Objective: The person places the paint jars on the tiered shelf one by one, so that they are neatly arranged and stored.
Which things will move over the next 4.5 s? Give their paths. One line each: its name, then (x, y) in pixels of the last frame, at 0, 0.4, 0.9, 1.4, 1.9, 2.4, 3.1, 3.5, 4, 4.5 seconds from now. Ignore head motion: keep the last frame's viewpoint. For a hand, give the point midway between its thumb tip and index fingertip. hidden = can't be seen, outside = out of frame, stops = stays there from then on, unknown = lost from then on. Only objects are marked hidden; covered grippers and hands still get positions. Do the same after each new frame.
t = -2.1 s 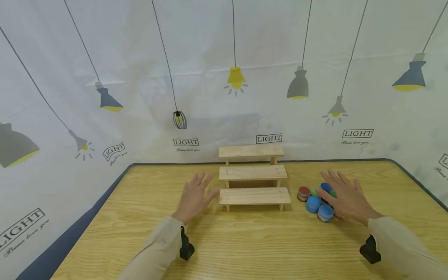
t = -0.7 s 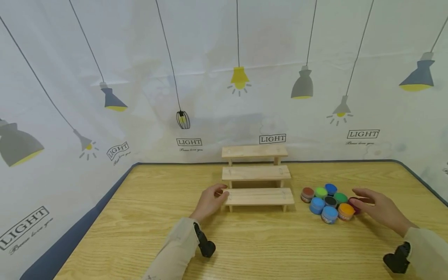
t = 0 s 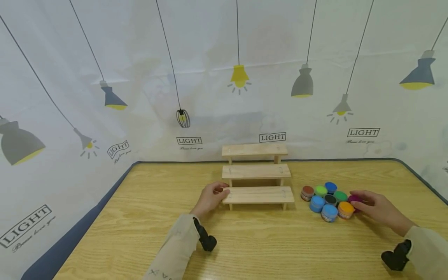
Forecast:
purple paint jar: (355, 202) (354, 202) (355, 201) (355, 202) (363, 199) (352, 190) (309, 177) (284, 167) (264, 152) (242, 146)
right hand: (344, 195) (343, 194) (343, 194) (345, 197) (353, 192) (344, 184) (304, 173) (280, 164) (260, 151) (240, 145)

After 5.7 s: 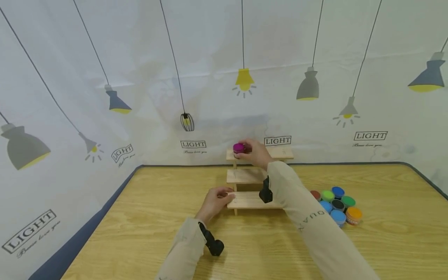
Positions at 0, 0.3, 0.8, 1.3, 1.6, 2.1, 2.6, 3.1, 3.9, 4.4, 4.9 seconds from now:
right hand: (236, 149) (236, 150) (238, 149) (244, 150) (250, 160) (267, 172) (293, 175) (326, 183) (345, 198) (345, 207) (346, 209)

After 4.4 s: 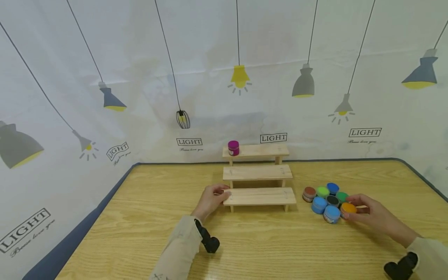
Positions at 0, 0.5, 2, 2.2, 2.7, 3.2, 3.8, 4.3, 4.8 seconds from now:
orange paint jar: (348, 210) (348, 210) (353, 205) (351, 201) (330, 189) (304, 180) (274, 164) (256, 153) (254, 147)
right hand: (339, 204) (340, 206) (344, 200) (342, 195) (323, 184) (298, 176) (271, 162) (252, 152) (250, 145)

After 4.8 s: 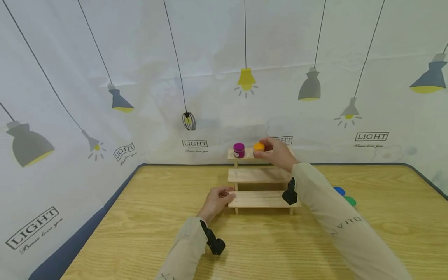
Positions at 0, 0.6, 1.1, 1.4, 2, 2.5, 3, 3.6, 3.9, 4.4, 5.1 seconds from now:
right hand: (255, 147) (256, 148) (256, 148) (256, 147) (262, 149) (280, 162) (319, 176) (341, 187) (347, 187) (348, 192) (340, 196)

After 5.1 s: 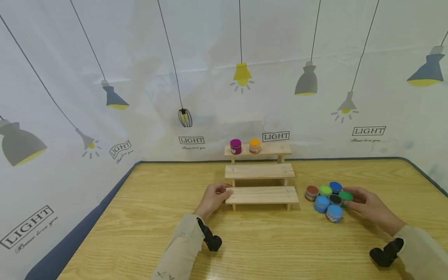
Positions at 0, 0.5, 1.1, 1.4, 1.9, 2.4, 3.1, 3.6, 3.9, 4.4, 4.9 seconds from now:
dark green paint jar: (345, 198) (345, 198) (347, 199) (348, 200) (352, 188) (328, 179) (292, 159) (276, 149) (274, 146) stops
right hand: (337, 191) (336, 192) (337, 194) (339, 193) (345, 181) (323, 173) (286, 154) (272, 147) (270, 143) stops

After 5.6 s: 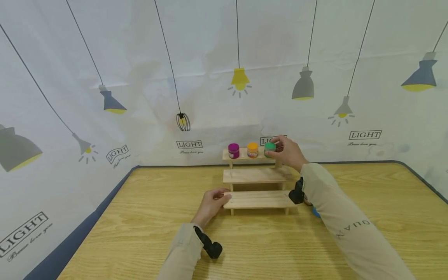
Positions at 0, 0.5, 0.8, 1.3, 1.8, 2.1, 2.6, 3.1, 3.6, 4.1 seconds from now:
right hand: (267, 148) (267, 148) (268, 148) (282, 151) (310, 168) (327, 176) (332, 184) (327, 185) stops

